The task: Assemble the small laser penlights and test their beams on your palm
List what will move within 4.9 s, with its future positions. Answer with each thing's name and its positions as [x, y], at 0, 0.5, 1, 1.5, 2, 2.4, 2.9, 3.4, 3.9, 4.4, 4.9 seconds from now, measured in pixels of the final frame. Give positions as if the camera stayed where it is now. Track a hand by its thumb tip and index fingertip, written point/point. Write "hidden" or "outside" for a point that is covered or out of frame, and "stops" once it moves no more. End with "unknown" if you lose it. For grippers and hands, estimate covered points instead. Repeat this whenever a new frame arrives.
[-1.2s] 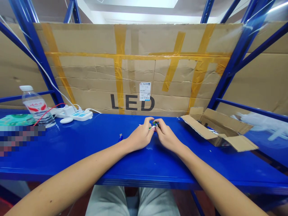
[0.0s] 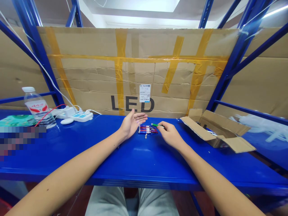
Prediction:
right hand: [158, 126]/[157, 130] [159, 126]/[158, 130] [159, 127]/[157, 131] [159, 126]/[159, 131] [160, 126]/[159, 131] [160, 127]/[158, 131] [160, 127]/[158, 131] [159, 126]/[155, 126] [161, 125]/[157, 124] [161, 125]/[157, 126] [161, 126]/[157, 127]

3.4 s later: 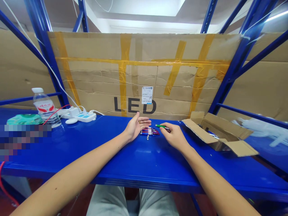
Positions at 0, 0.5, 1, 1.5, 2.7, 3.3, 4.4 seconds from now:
green penlight: [161, 126] [162, 125] [162, 125] [162, 126] [163, 125] [163, 124] [148, 122]
left hand: [138, 111]/[149, 118] [139, 112]/[149, 119] [139, 112]/[149, 119] [139, 112]/[149, 119] [139, 111]/[149, 120] [141, 112]/[150, 120] [143, 122]/[144, 122]
right hand: [160, 127]/[157, 127] [162, 126]/[158, 126] [163, 127]/[159, 127] [163, 128]/[159, 128] [163, 126]/[159, 125] [163, 125]/[159, 124] [155, 123]/[152, 124]

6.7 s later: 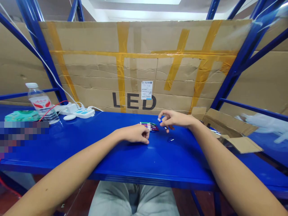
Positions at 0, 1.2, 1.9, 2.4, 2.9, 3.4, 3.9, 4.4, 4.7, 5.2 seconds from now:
blue penlight body: [161, 121] [156, 129] [153, 130] [154, 130] [153, 132] [153, 130] stops
left hand: [147, 141]/[145, 140] [140, 133]/[143, 134] [145, 131]/[146, 132] [151, 130]/[154, 131] [141, 135]/[145, 136] [145, 129]/[147, 130] [148, 130]/[150, 131] [146, 132]/[146, 134] [150, 129]/[152, 130] [146, 139]/[147, 140]
right hand: [160, 127]/[158, 121] [154, 137]/[156, 134] [153, 137]/[151, 137] [152, 136]/[150, 137] [153, 137]/[149, 137] [152, 136]/[153, 137] [152, 135]/[153, 136] [152, 135]/[152, 136] [151, 133]/[152, 135] [151, 132]/[154, 135]

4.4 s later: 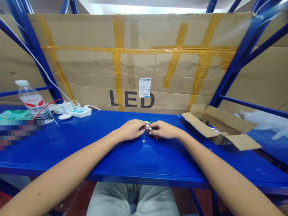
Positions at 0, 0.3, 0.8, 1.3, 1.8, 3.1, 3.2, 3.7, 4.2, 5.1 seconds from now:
left hand: [143, 131]/[144, 133] [148, 127]/[150, 128] [144, 138]/[145, 139] [146, 123]/[148, 124] [147, 123]/[147, 124] [147, 124]/[147, 125] stops
right hand: [150, 133]/[150, 135] [149, 132]/[150, 134] [149, 131]/[152, 133] [148, 126]/[150, 129] [148, 126]/[146, 128] [152, 124]/[152, 125] [152, 124]/[151, 125] [149, 127]/[148, 122] [150, 123]/[148, 125] [150, 124]/[150, 129]

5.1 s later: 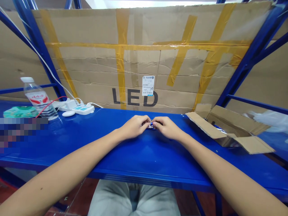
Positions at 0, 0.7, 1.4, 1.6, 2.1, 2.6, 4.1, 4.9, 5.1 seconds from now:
blue penlight body: [152, 123] [153, 122] [153, 120] [152, 120] [153, 122] [148, 119] [147, 118] [148, 121] [148, 123]
penlight end cap with clip: hidden [172, 139] [172, 140] [162, 134] [160, 120] [158, 119] [150, 119] [152, 119] [152, 119]
left hand: [149, 124]/[151, 125] [153, 130]/[154, 114] [155, 129]/[154, 111] [156, 130]/[153, 111] [155, 133]/[155, 116] [149, 123]/[151, 116] [150, 121]/[148, 119] [151, 122]/[152, 117] [150, 122]/[152, 117]
right hand: [153, 122]/[153, 128] [153, 115]/[154, 118] [168, 141]/[174, 140] [165, 138]/[167, 139] [159, 122]/[159, 120] [153, 121]/[159, 122] [152, 124]/[147, 123] [152, 121]/[149, 119] [152, 122]/[149, 119]

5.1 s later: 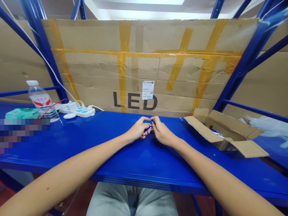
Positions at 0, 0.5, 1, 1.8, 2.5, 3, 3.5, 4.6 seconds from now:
blue penlight body: [148, 126] [147, 121] [144, 120] [147, 124] [147, 123] [148, 127] [151, 125] [153, 120]
penlight end cap with clip: [152, 123] [154, 121] [157, 123] [154, 125] [154, 126] [154, 126] [156, 127] hidden
left hand: [150, 125]/[152, 120] [146, 121]/[148, 118] [144, 119]/[144, 118] [145, 126]/[151, 122] [151, 127]/[152, 122] [150, 128]/[150, 127] [153, 128]/[152, 126] [153, 125]/[153, 125]
right hand: [151, 126]/[149, 122] [153, 124]/[151, 121] [157, 125]/[155, 123] [156, 128]/[153, 125] [154, 128]/[155, 127] [152, 128]/[152, 128] [154, 129]/[154, 129] [157, 122]/[153, 123]

